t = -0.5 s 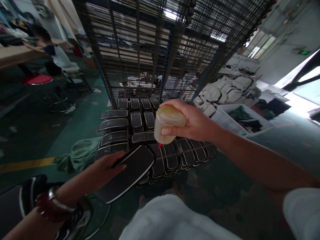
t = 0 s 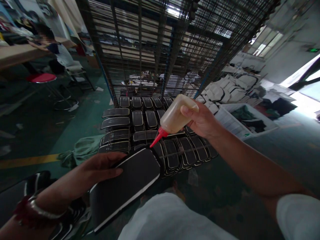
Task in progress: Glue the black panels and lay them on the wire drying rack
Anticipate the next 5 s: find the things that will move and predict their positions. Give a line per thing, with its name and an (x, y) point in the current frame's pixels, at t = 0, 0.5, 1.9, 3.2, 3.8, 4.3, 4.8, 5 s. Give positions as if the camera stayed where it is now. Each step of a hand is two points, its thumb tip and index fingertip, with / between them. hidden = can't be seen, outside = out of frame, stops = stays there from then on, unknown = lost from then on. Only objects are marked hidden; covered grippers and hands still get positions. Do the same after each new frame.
glue bottle with red nozzle: (176, 116) (179, 120) (187, 122) (174, 156) (177, 160) (182, 156) (181, 153) (171, 157)
black panel with white edging: (125, 187) (129, 185) (132, 167) (131, 169) (124, 161) (127, 155) (126, 155) (123, 153)
left hand: (128, 169)/(136, 162) (131, 168)/(140, 162) (132, 160)/(127, 150) (129, 154)/(128, 148) (116, 152)/(118, 145) (115, 154)/(119, 146) (116, 154)/(120, 146) (114, 152)/(114, 144)
right hand: (182, 107)/(177, 107) (183, 111)/(179, 113) (194, 113)/(189, 117) (179, 153)/(178, 138) (184, 160)/(182, 141) (190, 159)/(190, 141) (188, 158)/(189, 140) (180, 154)/(179, 141)

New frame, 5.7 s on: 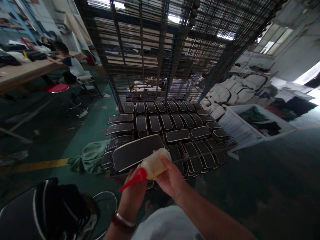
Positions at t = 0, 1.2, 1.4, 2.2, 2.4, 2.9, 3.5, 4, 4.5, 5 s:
glue bottle with red nozzle: (153, 165) (181, 128) (180, 130) (180, 138) (178, 144) (175, 159) (171, 170) (166, 141) (166, 149) (181, 146)
black panel with white edging: (138, 152) (132, 173) (130, 172) (133, 172) (134, 173) (135, 172) (129, 167) (137, 167) (140, 168) (143, 161)
left hand: (144, 173)/(143, 168) (123, 175)/(134, 160) (122, 173)/(133, 159) (131, 169)/(136, 158) (134, 168)/(137, 156) (136, 164)/(139, 155) (127, 159)/(126, 153) (132, 163)/(133, 155) (136, 165)/(138, 156) (140, 160)/(140, 153)
right hand: (164, 155)/(156, 154) (186, 121)/(183, 113) (184, 123)/(182, 116) (185, 131)/(184, 130) (183, 137)/(182, 136) (180, 154)/(178, 142) (177, 172)/(176, 151) (171, 135)/(171, 135) (169, 144)/(169, 136) (187, 140)/(183, 141)

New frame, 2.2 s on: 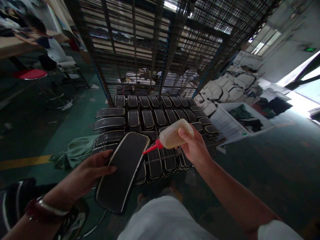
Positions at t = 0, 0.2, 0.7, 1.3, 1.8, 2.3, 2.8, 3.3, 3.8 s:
glue bottle with red nozzle: (174, 135) (172, 142) (168, 157) (164, 169) (159, 138) (159, 146) (174, 142) (235, 150) (236, 152)
black panel with white edging: (123, 171) (124, 172) (125, 171) (118, 165) (127, 165) (131, 166) (134, 158) (144, 142) (146, 132)
left hand: (120, 169)/(126, 156) (123, 167)/(127, 154) (126, 163)/(130, 152) (116, 157)/(115, 151) (121, 162)/(123, 153) (126, 164)/(129, 154) (131, 158)/(131, 151) (147, 141)/(147, 135) (148, 126)/(151, 125)
right hand: (179, 128)/(178, 127) (177, 135)/(176, 133) (173, 153)/(172, 140) (170, 171)/(170, 149) (165, 132)/(164, 132) (162, 141)/(162, 132) (181, 137)/(176, 138) (240, 151)/(235, 145) (240, 152)/(235, 147)

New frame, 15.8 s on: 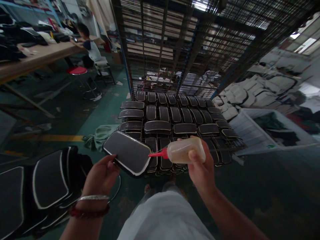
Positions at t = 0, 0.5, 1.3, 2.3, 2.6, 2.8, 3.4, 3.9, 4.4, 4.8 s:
glue bottle with red nozzle: (183, 151) (180, 158) (154, 157) (162, 147) (166, 146) (168, 148) (177, 146) (192, 124) (191, 127) (192, 130)
black panel with white edging: (127, 153) (127, 150) (136, 136) (142, 138) (150, 135) (150, 138) (139, 151) (136, 161) (134, 163) (134, 165)
left hand: (118, 158)/(112, 153) (119, 157)/(112, 152) (142, 146)/(139, 142) (138, 149)/(140, 145) (143, 178)/(146, 183) (126, 153)/(125, 151) (135, 146)/(141, 136) (127, 156)/(139, 143) (126, 154)/(139, 142) (130, 157)/(140, 142)
right hand: (190, 150)/(192, 139) (187, 156)/(188, 142) (166, 148)/(158, 148) (166, 139)/(161, 141) (174, 139)/(169, 139) (175, 140)/(169, 140) (185, 135)/(176, 135) (200, 119)/(195, 111) (198, 120)/(195, 116) (198, 123)/(195, 123)

